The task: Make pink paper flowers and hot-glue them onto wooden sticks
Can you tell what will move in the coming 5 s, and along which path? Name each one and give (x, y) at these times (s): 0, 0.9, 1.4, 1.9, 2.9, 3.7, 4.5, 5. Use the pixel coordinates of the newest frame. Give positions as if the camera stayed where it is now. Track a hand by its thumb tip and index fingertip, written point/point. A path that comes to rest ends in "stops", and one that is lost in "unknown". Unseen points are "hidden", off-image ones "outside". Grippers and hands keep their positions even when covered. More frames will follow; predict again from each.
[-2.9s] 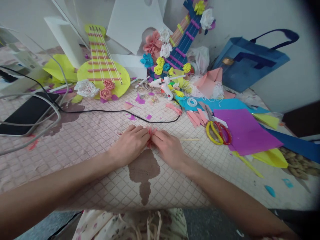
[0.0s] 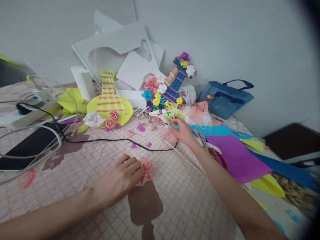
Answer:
white hot glue gun: (162, 117) (173, 86) (173, 145) (163, 165) (161, 167) (161, 166) (164, 168) (167, 163)
left hand: (141, 176)/(138, 180) (138, 178)/(134, 184) (137, 180)/(137, 183) (138, 180)/(138, 182) stops
right hand: (170, 127)/(170, 123) (170, 97)/(170, 101) (178, 156)/(175, 151) (170, 177)/(177, 175) (169, 180)/(177, 178) (168, 178)/(177, 176) (172, 181)/(180, 178) (173, 176)/(179, 174)

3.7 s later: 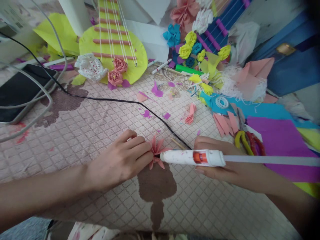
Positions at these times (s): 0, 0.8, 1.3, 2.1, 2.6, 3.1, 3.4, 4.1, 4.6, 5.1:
white hot glue gun: (196, 158) (199, 161) (206, 154) (215, 105) (200, 88) (205, 86) stops
left hand: (153, 160)/(151, 159) (154, 158)/(149, 161) (153, 157)/(151, 159) (156, 157)/(150, 159) (157, 157)/(150, 162) (157, 157)/(150, 160) (156, 156)/(149, 158) (158, 156)/(156, 154) stops
right hand: (194, 165)/(208, 166) (197, 170)/(209, 168) (200, 164)/(209, 162) (207, 117)/(204, 118) (196, 96)/(197, 93) (185, 139)/(188, 132) (164, 160)/(167, 161) (166, 158)/(167, 161) (167, 152)/(163, 157) (166, 152)/(164, 160)

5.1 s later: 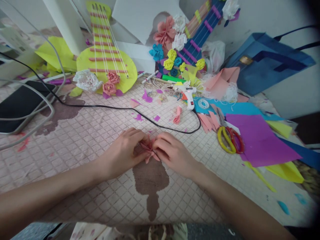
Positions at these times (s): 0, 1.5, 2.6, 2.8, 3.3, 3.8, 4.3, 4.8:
thin wooden stick: hidden hidden hidden hidden (182, 150) (197, 133) (201, 129) (201, 129)
left hand: (149, 152)/(148, 150) (150, 152)/(148, 149) (151, 150)/(149, 146) (152, 153)/(151, 145) (142, 133)/(142, 124) (137, 130)/(138, 124) (139, 130)/(141, 134) (136, 121)/(136, 127)
right hand: (157, 148)/(155, 155) (159, 146)/(157, 151) (160, 153)/(159, 155) (160, 154)/(158, 155) (184, 149)/(182, 150) (198, 129)/(195, 130) (173, 147)/(176, 156) (170, 145)/(172, 150)

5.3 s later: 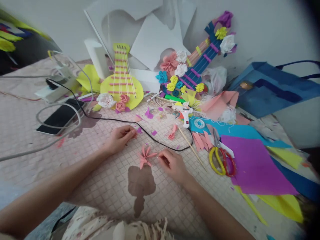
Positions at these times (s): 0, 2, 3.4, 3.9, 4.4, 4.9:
pink paper flower: (146, 157) (147, 151) (150, 147) (142, 146) (142, 150) (140, 150)
thin wooden stick: (191, 147) (191, 147) (190, 143) (155, 155) (153, 157) (149, 153)
left hand: (137, 131)/(135, 138) (126, 179)/(130, 170) (145, 146)/(143, 148) (139, 143)/(138, 145) (142, 154)/(141, 154) (143, 154)/(144, 150)
right hand: (160, 159)/(160, 161) (159, 157)/(156, 153) (189, 141)/(191, 139) (156, 155)/(154, 155) (151, 158)/(149, 155) (149, 155)/(148, 153)

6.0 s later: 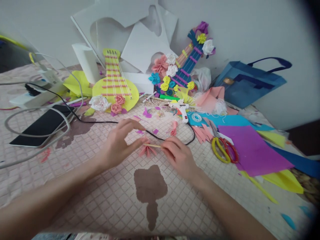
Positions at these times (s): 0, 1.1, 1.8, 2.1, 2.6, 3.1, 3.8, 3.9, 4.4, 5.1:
thin wooden stick: (165, 148) (140, 165) (154, 158) (155, 157) (156, 153) (152, 154) (151, 156) (152, 156) (155, 155) (156, 155)
left hand: (145, 138)/(144, 131) (149, 144)/(146, 150) (116, 111)/(116, 105) (130, 118)/(129, 122) (139, 132)/(139, 135) (146, 160)/(150, 155) (152, 154)/(150, 156) (152, 154)/(149, 156) (146, 153)/(148, 154) (141, 152)/(145, 152)
right hand: (164, 148)/(160, 149) (156, 160)/(154, 161) (161, 155)/(158, 152) (161, 154)/(157, 147) (163, 151)/(159, 150) (158, 154)/(155, 155) (156, 155)/(154, 157) (156, 155)/(154, 156) (154, 154)/(153, 155) (154, 157)/(154, 152)

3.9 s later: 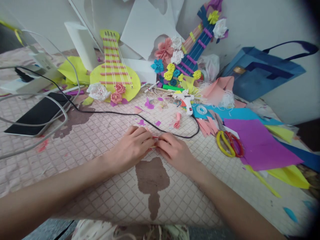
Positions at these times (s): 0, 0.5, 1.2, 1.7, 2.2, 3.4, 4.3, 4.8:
pink paper flower: (154, 141) (154, 140) (152, 140) (149, 140) (147, 138) (152, 140) stops
left hand: (154, 146)/(151, 148) (148, 145)/(150, 146) (143, 144)/(146, 144) (146, 140)/(146, 141) (144, 127)/(137, 142) (149, 147)/(148, 147) (147, 145)/(147, 145) (149, 149)/(148, 146)

